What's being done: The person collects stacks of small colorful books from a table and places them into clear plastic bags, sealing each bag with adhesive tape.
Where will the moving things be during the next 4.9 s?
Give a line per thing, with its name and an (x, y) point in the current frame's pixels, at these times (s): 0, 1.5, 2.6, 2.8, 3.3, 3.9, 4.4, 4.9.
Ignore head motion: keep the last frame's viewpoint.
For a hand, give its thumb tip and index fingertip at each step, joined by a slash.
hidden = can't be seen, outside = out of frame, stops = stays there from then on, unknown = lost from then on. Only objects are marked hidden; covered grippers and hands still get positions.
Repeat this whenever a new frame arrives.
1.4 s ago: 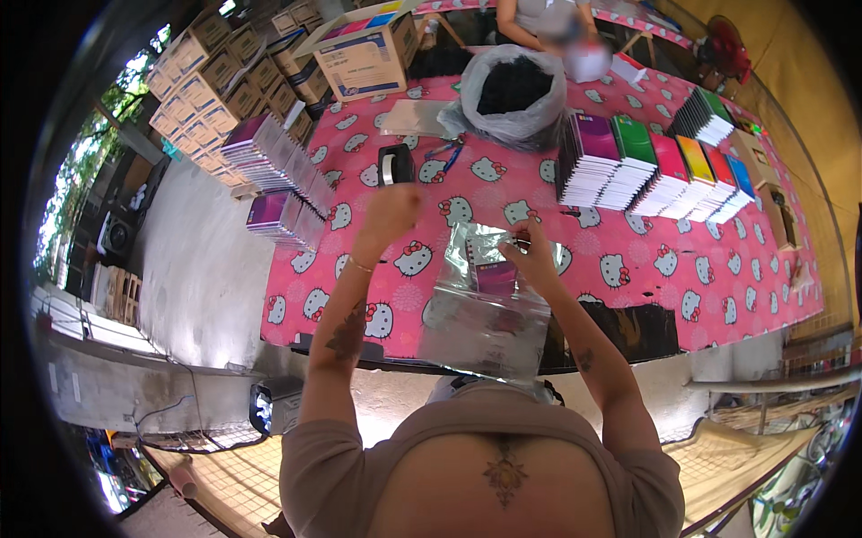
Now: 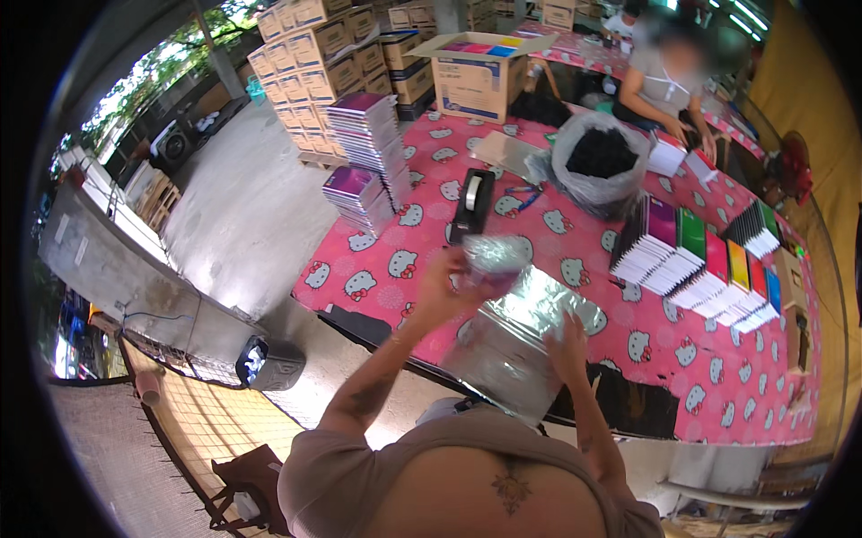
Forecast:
plastic-wrapped pack of notebooks with purple cover: (494, 262) (347, 170) stops
yellow spiral notebook: hidden (738, 265) (738, 265) (738, 265) (697, 380) (725, 386) (725, 386) hidden
pink spiral notebook: hidden (717, 256) (717, 256) (717, 256) (714, 346) (707, 374) hidden hidden
green spiral notebook: hidden (692, 234) (692, 234) (692, 234) (692, 234) (723, 298) (707, 362) (716, 375)
yellow spiral notebook: hidden hidden hidden hidden (736, 270) (736, 270) (736, 270) (715, 330)
left hand: (475, 282)/(457, 251) (426, 146)/(427, 124) (688, 390)/(702, 378) (701, 350)/(712, 327) (693, 379)/(707, 366) (699, 306)/(716, 291) (679, 385)/(688, 368) (716, 286)/(722, 275)
right hand: (548, 336)/(569, 312) (528, 334)/(551, 307) (696, 393)/(702, 379) (721, 329)/(734, 312) (704, 375)/(706, 369) (721, 299)/(716, 290) (710, 349)/(731, 332) (703, 365)/(708, 347)

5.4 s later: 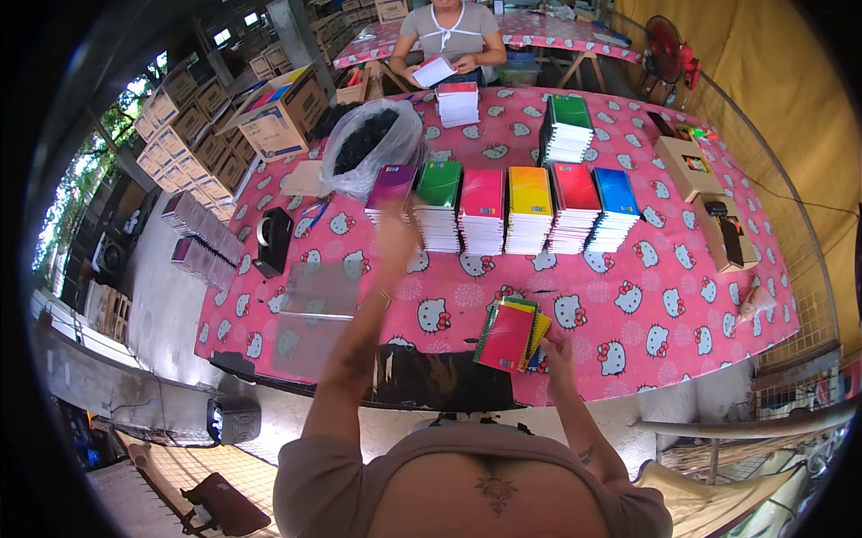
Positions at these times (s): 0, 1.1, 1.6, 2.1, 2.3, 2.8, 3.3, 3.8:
bundle of assorted colorful spiral notebooks: (512, 338) (492, 335) (385, 354) (395, 355) (391, 355) (400, 356) (309, 337) (312, 313)
left hand: (428, 215)/(407, 213) (477, 343)/(477, 324) (409, 372)/(403, 331) (412, 373)/(410, 329) (401, 369)/(396, 320) (419, 377)/(416, 322) (313, 319)/(321, 324) (303, 295)/(307, 306)
right hand: (545, 338)/(555, 326) (495, 327)/(500, 318) (408, 378)/(439, 323) (398, 369)/(427, 335) (403, 368)/(427, 337) (407, 358)/(425, 331) (342, 341)/(360, 325) (343, 313)/(365, 313)

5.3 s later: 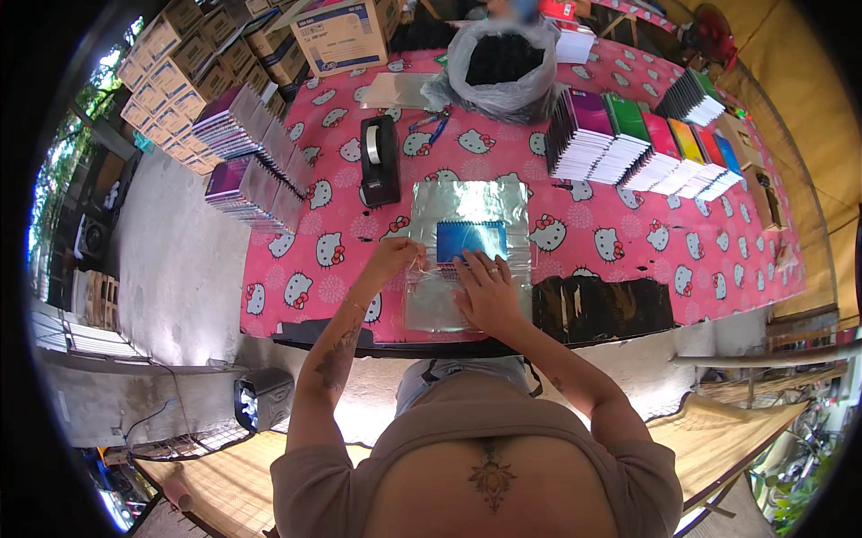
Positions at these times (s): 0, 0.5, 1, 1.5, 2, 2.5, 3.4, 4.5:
left hand: (419, 249)/(423, 253) (465, 201)/(462, 199) (465, 214)/(468, 205) (466, 261)/(469, 250) (428, 263)/(422, 245) (370, 182)/(372, 183) (464, 268)/(442, 262) (372, 184)/(374, 183)
right hand: (458, 293)/(459, 264) (461, 287)/(459, 262) (462, 287)/(459, 262) (459, 285)/(460, 256) (489, 272)/(481, 244) (492, 274)/(486, 255) (478, 269)/(477, 244) (476, 254)/(469, 235)

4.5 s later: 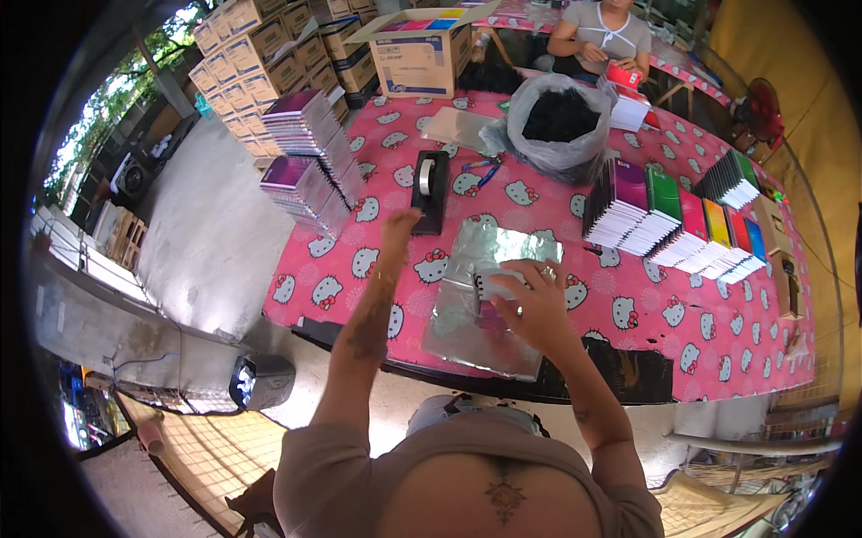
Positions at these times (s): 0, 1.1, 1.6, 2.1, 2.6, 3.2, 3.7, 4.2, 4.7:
clear plastic wrapping sheet: (498, 296) (495, 295) (494, 289) (497, 302) (496, 294) (494, 294) (496, 293) (511, 298) (515, 303)
left hand: (418, 212)/(420, 212) (499, 273)/(508, 263) (480, 279)/(480, 254) (487, 293)/(496, 278) (469, 247)/(462, 237) (407, 219)/(406, 224) (493, 262)/(491, 255) (510, 290)/(507, 247) (477, 306)/(468, 285)
right hand: (499, 299)/(497, 280) (509, 320)/(502, 290) (503, 271)/(496, 255) (508, 296)/(504, 282) (505, 280)/(511, 265) (506, 280)/(502, 264) (505, 279)/(515, 256) (530, 288)/(530, 275) (513, 312)/(520, 286)

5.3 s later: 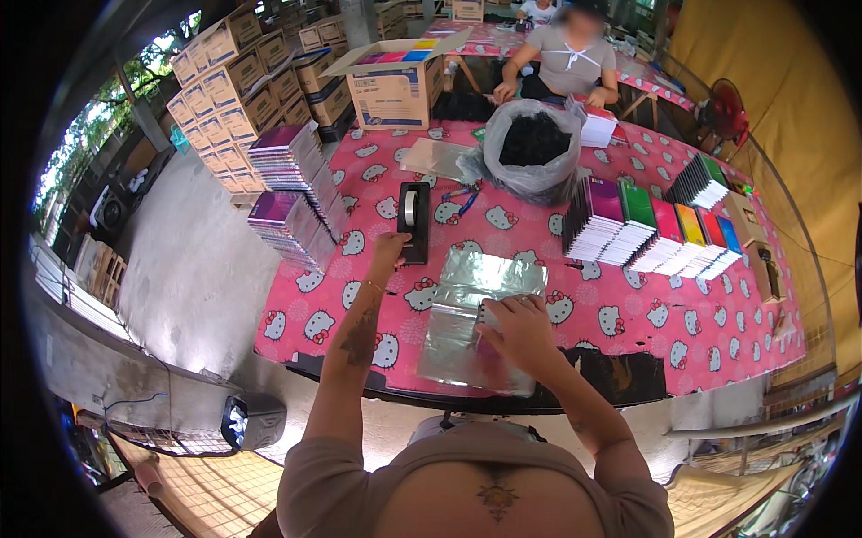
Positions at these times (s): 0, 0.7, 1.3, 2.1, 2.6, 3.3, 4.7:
left hand: (408, 234)/(408, 236) (474, 304)/(483, 294) (507, 308)/(516, 302) (498, 304)/(503, 295) (489, 339)/(501, 313) (505, 304)/(497, 298) (501, 301)/(499, 299)
right hand: (485, 331)/(488, 309) (475, 321)/(480, 303) (508, 348)/(502, 323) (509, 305)/(513, 292) (505, 340)/(506, 313) (509, 319)/(519, 297) (508, 314)/(520, 294)

